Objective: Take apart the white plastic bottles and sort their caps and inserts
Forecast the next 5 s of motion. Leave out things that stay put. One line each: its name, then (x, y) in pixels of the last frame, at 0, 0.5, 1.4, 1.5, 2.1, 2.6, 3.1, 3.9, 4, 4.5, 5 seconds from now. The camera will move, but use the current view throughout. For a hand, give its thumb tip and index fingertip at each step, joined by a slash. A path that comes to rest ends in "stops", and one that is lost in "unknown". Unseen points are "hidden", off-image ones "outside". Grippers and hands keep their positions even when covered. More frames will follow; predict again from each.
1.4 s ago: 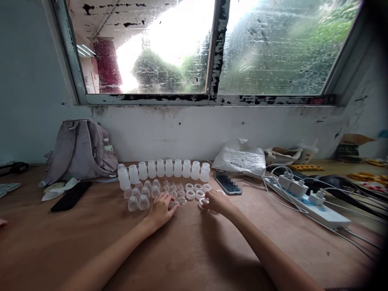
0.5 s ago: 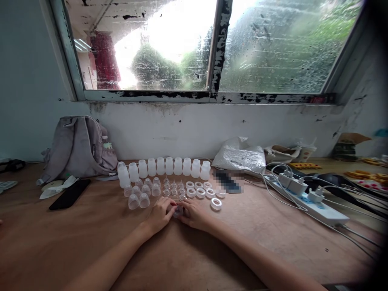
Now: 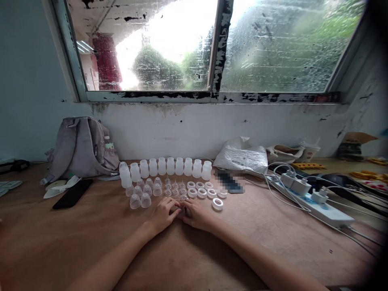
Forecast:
white screw ring: (181, 213) (178, 210) (184, 206) (184, 206) (183, 207) (175, 203) (178, 201) (184, 197) (185, 196) (186, 193) (181, 202)
clear silicone nipple: (179, 210) (180, 207) (184, 204) (184, 204) (184, 207) (180, 203) (182, 201) (188, 197) (189, 195) (191, 192) (186, 200)
frosted white bottle: (135, 172) (135, 172) (135, 172) (135, 172) (135, 172) (135, 172) (135, 172) (177, 208) (178, 208) (171, 207) (173, 207)
left hand: (179, 209)/(180, 208) (177, 202)/(177, 207) (181, 211)/(183, 207) (181, 212)/(183, 208) (182, 209)/(182, 207) (171, 196)/(173, 196) (140, 167)/(137, 166) (178, 206)/(174, 193) (179, 208)/(173, 193) (175, 206)/(176, 199) (179, 211)/(176, 197)
right hand: (182, 217)/(178, 209) (180, 213)/(176, 209) (186, 206)/(186, 204) (186, 206)/(187, 203) (185, 209)/(183, 204) (182, 204)/(184, 208) (185, 200)/(188, 206) (190, 193)/(188, 194) (192, 191)/(189, 192) (195, 189)/(193, 192) (189, 197)/(191, 203)

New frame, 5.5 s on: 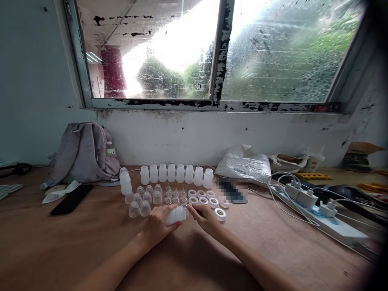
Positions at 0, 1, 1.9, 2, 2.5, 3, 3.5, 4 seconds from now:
white screw ring: (182, 213) (182, 216) (181, 220) (184, 222) (184, 224) (183, 224) (183, 219) (186, 209)
clear silicone nipple: (186, 210) (185, 214) (186, 218) (186, 219) (188, 222) (188, 222) (188, 217) (189, 207)
frosted white bottle: (173, 217) (173, 218) (174, 223) (176, 225) (176, 226) (176, 226) (176, 222) (180, 216)
left hand: (180, 223)/(178, 206) (180, 225)/(177, 206) (182, 231)/(178, 212) (181, 233)/(179, 215) (181, 234)/(180, 216) (182, 233)/(181, 216) (185, 232)/(181, 212) (181, 222)/(181, 204)
right hand: (188, 207)/(196, 219) (186, 214)/(187, 213) (184, 221)/(184, 217) (184, 215)/(188, 225) (183, 222)/(185, 224) (182, 225)/(184, 221) (183, 226)/(184, 216) (182, 216)/(184, 207)

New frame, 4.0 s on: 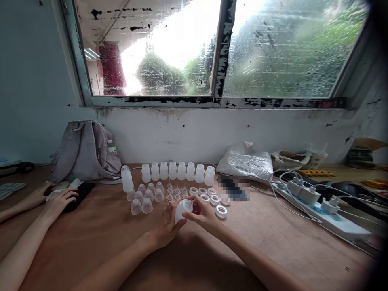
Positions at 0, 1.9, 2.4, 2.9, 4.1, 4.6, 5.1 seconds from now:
white screw ring: (188, 206) (185, 202) (185, 202) (185, 202) (167, 212) (163, 216) (164, 221)
clear silicone nipple: (191, 205) (185, 196) (185, 196) (184, 196) (162, 211) (159, 216) (160, 220)
frosted white bottle: (182, 213) (184, 215) (185, 215) (184, 213) (182, 215) (180, 218) (181, 225)
clear dome cap: (147, 206) (147, 206) (147, 206) hidden (155, 211) (157, 216) (159, 219)
left hand: (183, 219)/(183, 201) (74, 274)/(59, 277) unknown
right hand: (184, 213)/(186, 204) (198, 200)/(193, 193) (193, 208)/(189, 198) (183, 225)/(182, 205) (187, 223)/(181, 205) (185, 229)/(179, 211) (185, 233)/(182, 219)

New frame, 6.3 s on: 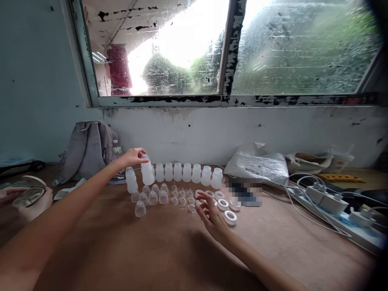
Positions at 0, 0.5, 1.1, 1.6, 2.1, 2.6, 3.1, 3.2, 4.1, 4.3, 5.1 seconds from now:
white screw ring: (145, 162) (139, 169) stops
clear silicone nipple: (145, 158) hidden hidden (139, 165) stops
frosted white bottle: (148, 174) (141, 178) stops
clear dome cap: (145, 158) (139, 164) stops
white screw ring: (201, 203) (201, 203) (201, 203) (201, 203) (200, 200) (192, 217) (193, 218) (192, 218) (193, 213) (193, 214) (189, 211)
clear silicone nipple: (192, 208) (192, 208) (192, 208) (193, 209) (191, 220) (191, 216) (192, 216) (191, 215) (193, 211) (194, 212) (191, 210)
left hand: (149, 161)/(147, 156) (143, 167)/(140, 162) (154, 164)/(152, 159) (197, 217)/(199, 211) (188, 224)/(192, 223) (187, 218)/(188, 216) (192, 213)/(193, 214) (190, 210)/(191, 213) (192, 227)/(191, 210) (191, 229)/(192, 211) (188, 215)/(186, 216)
right hand: (199, 207)/(198, 195) (200, 206)/(198, 196) (204, 199)/(202, 195) (203, 207)/(200, 204) (199, 206)/(200, 196) (192, 223)/(191, 208) (194, 225)/(189, 208) (194, 225)/(188, 208) (198, 210)/(198, 208) (198, 210)/(198, 208) (193, 211)/(193, 209)

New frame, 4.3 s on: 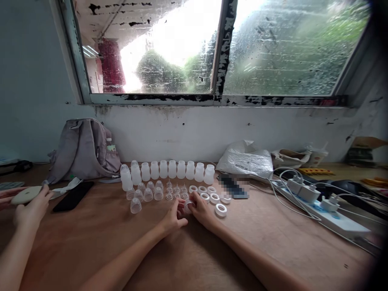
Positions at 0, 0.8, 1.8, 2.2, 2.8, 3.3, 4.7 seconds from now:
frosted white bottle: (145, 171) (145, 171) (145, 171) (145, 171) (149, 165) (182, 210) (174, 207)
left hand: (185, 222)/(186, 205) (182, 208)/(180, 209) (182, 207)/(187, 198) (160, 178)/(159, 172) (152, 167)/(151, 165) (187, 224)/(181, 198) (177, 215)/(177, 202)
right hand: (191, 204)/(191, 202) (187, 205)/(187, 203) (188, 206)/(184, 206) (191, 200)/(191, 198) (191, 201)/(190, 201) (193, 198)/(191, 197) (193, 197)/(195, 205)

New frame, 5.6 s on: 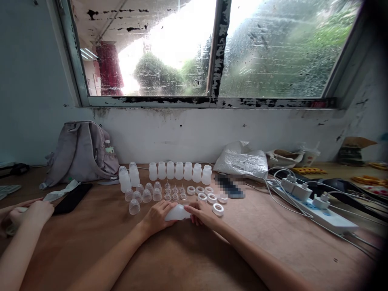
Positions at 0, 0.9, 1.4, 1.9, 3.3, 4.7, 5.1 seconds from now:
white screw ring: (184, 212) (188, 212) (167, 192) (169, 193) (179, 189) (181, 194) (180, 199)
clear silicone nipple: (188, 212) (193, 213) (166, 185) (169, 187) (174, 186) (175, 193) (174, 199)
frosted white bottle: (174, 213) (179, 213) (169, 203) (170, 205) (190, 194) (195, 198) (194, 200)
clear dome cap: (157, 195) (157, 195) (157, 195) hidden hidden (164, 193) (169, 198)
left hand: (177, 220)/(181, 205) (179, 221)/(182, 204) (170, 204)/(170, 200) (170, 197)/(165, 185) (157, 199)/(160, 187) (161, 196)/(160, 190) (166, 202)/(167, 193)
right hand: (185, 205)/(190, 217) (188, 201)/(196, 217) (190, 198)/(186, 211) (186, 203)/(188, 211) (193, 196)/(192, 192) (199, 192)/(198, 193) (197, 191)/(196, 199)

